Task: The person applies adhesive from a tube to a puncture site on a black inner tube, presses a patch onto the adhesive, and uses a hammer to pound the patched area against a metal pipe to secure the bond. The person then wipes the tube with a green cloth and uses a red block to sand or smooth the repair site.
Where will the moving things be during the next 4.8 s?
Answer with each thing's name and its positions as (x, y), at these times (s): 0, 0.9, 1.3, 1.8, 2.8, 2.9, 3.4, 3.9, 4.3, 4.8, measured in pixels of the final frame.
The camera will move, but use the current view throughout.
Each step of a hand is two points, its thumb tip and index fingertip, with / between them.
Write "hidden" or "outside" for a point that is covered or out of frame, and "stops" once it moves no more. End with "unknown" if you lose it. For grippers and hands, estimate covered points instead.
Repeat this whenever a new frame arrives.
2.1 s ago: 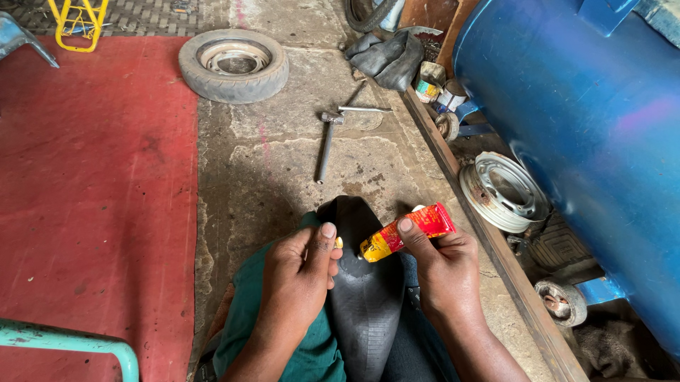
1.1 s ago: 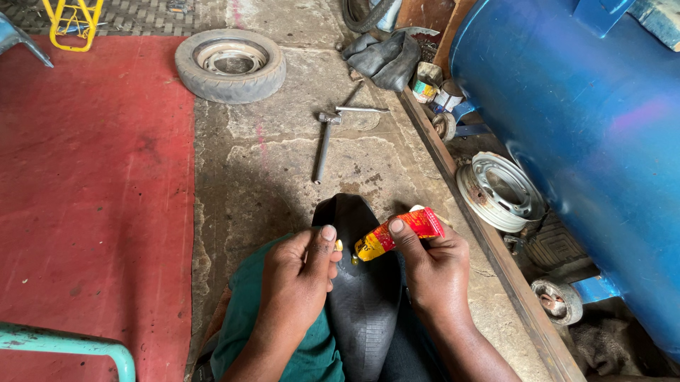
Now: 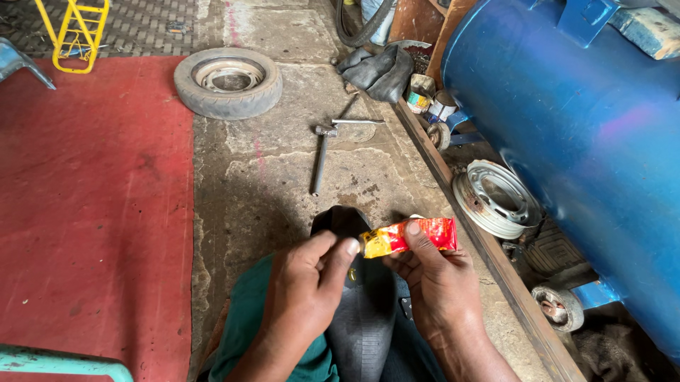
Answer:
red and yellow adhesive tube: (409, 237) (436, 245) (429, 241) (420, 236) stops
black inner tube: (361, 297) (361, 288) (369, 287) (374, 310) (360, 315) (364, 315) (366, 310) stops
left hand: (350, 252)/(340, 266) (343, 262)/(303, 240) (362, 294)/(350, 243) (350, 306)/(353, 253) (341, 317)/(338, 262) (342, 316)/(338, 264) (342, 316)/(335, 260) (342, 312)/(334, 257) (345, 314)/(336, 259) (339, 325)/(329, 264)
right hand: (416, 228)/(409, 226) (469, 237)/(462, 232) (414, 242)/(383, 224) (365, 217)/(341, 256) (396, 338)/(365, 295) (427, 310)/(376, 264) (514, 188)/(397, 210) (635, 93)/(546, 85) (580, 3)/outside (442, 261)/(445, 240)

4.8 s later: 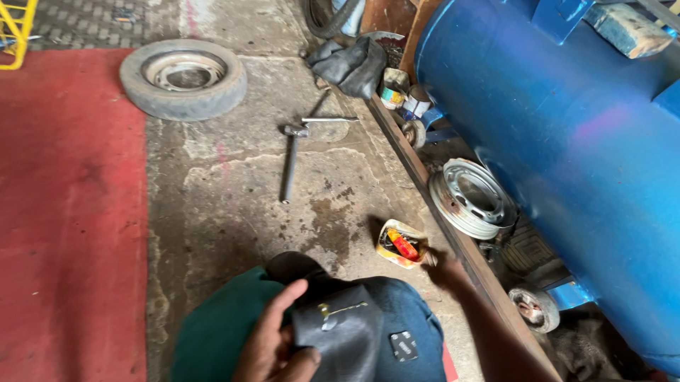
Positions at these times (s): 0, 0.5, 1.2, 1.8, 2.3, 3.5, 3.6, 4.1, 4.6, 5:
black inner tube: (340, 331) (332, 334) (335, 344) (335, 342) (334, 342) (333, 340) (338, 344) (330, 339) stops
left hand: (309, 355)/(297, 284) (306, 360)/(286, 292) (304, 353)/(288, 271) (312, 329)/(302, 309) (310, 329)/(332, 301) (308, 298)/(324, 288) (307, 305)/(306, 288) (302, 305)/(302, 289) (308, 305)/(323, 290) (300, 305)/(303, 288)
right hand: (417, 265)/(420, 243) (415, 283)/(412, 260) (376, 334)/(354, 285) (363, 357)/(348, 293) (352, 377)/(333, 310) (342, 363)/(329, 316) (348, 367)/(332, 321) (337, 365)/(323, 321) (340, 348)/(330, 309) (337, 369)/(324, 325)

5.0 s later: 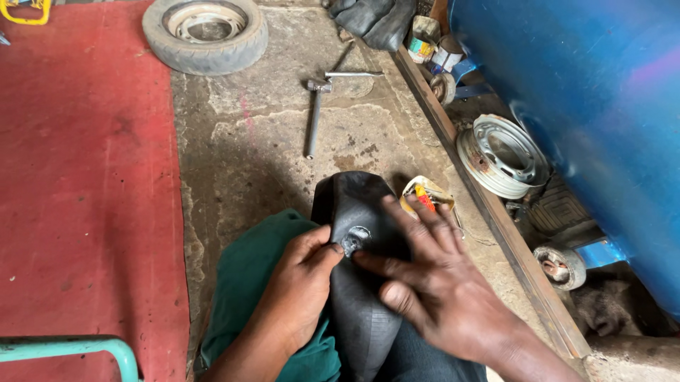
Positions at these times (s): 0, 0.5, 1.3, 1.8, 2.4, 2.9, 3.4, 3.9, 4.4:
left hand: (334, 245)/(336, 231) (339, 242)/(352, 232) (336, 240)/(340, 227) (343, 242)/(356, 231) (345, 242)/(360, 231) (343, 242)/(359, 231) (341, 243)/(355, 233) (345, 246)/(357, 235) (340, 244)/(347, 229)
right hand: (373, 296)/(358, 260) (375, 283)/(362, 248) (379, 289)/(362, 253) (376, 274)/(362, 241) (382, 276)/(366, 241) (389, 276)/(368, 243) (383, 292)/(363, 256) (384, 274)/(369, 241) (378, 290)/(359, 249)

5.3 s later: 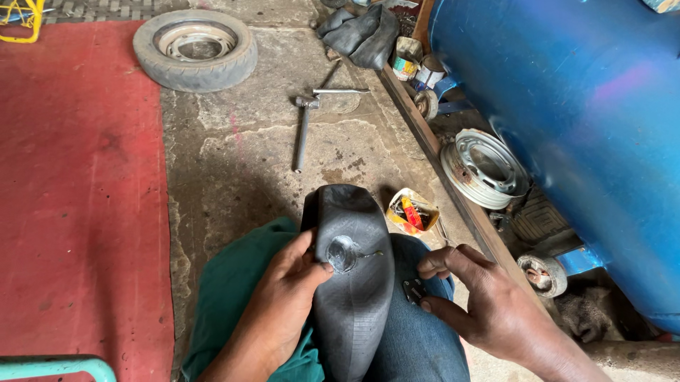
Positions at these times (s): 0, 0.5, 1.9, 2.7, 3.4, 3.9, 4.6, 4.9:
black inner tube: (352, 278) (349, 277) (349, 286) (349, 286) (349, 286) (349, 286) (352, 271) (345, 252)
small black repair patch: (414, 291) (414, 288) (365, 243) (368, 243) (369, 227) (363, 230) (395, 224) (417, 194)
blue patch backing film: hidden hidden (363, 238) (366, 238) (369, 225) (361, 223) (363, 233) (363, 236)
left hand: (329, 263)/(332, 233) (325, 262)/(317, 234) (367, 248)/(365, 245) (367, 242)/(358, 230) (323, 225)/(331, 229) (351, 229)/(358, 226) (327, 256)/(318, 232) (310, 224)/(321, 201)
right hand: (421, 306)/(421, 269) (412, 302)/(407, 268) (386, 241)/(384, 202) (386, 239)/(398, 205) (392, 226)/(411, 195) (374, 234)/(397, 205) (415, 222)/(403, 217) (445, 203)/(430, 192)

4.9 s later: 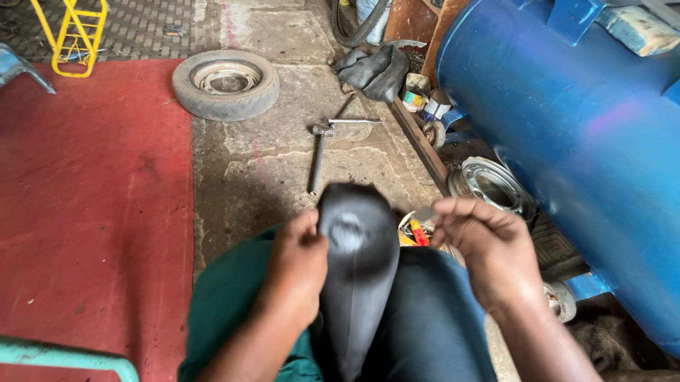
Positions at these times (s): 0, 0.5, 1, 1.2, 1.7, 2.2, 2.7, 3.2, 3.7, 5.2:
black inner tube: (357, 265) (343, 199) (327, 165) (320, 158) (291, 137) (293, 155) (297, 151) (306, 131) (309, 141) (303, 154)
small black repair patch: (424, 214) (384, 84) (354, 76) (370, 100) (329, 110) (325, 114) (311, 125) (393, 91) (339, 121) (320, 127)
left hand: (325, 241)/(335, 220) (313, 142)/(329, 120) (309, 165)/(313, 135) (311, 163)/(313, 130) (294, 159)/(290, 118) (294, 161)/(294, 123) (301, 159)/(302, 127) (305, 164)/(311, 122) (305, 170)/(309, 128) (303, 165)/(311, 129)
right hand: (449, 223)/(436, 213) (417, 82)/(398, 80) (373, 86)/(364, 75) (382, 108)/(377, 90) (342, 114)/(339, 107) (334, 115)/(333, 109) (322, 131)/(319, 119) (404, 94)/(406, 86) (361, 118)/(356, 108) (333, 131)/(328, 123)

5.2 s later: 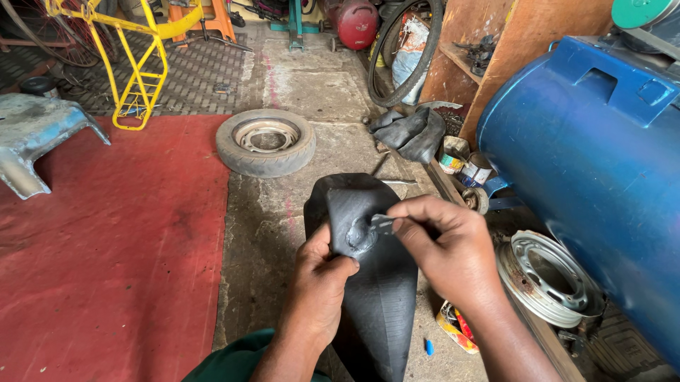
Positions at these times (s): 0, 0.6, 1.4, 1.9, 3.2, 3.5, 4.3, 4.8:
black inner tube: (370, 271) (369, 266) (355, 253) (363, 268) (371, 266) (372, 269) stops
small black repair patch: (381, 223) (425, 191) (389, 208) (360, 221) (383, 228) (373, 234) stops
left hand: (358, 263)/(369, 221) (355, 263)/(365, 218) (353, 251)/(350, 217) (360, 256)/(356, 227) (368, 258)/(368, 226) (370, 261)/(372, 230) (372, 260)/(375, 230) (372, 261)/(376, 225)
right hand: (395, 228)/(390, 219) (435, 197)/(430, 194) (423, 291)/(384, 238) (420, 261)/(376, 217) (397, 234)/(392, 227) (385, 234)/(381, 229) stops

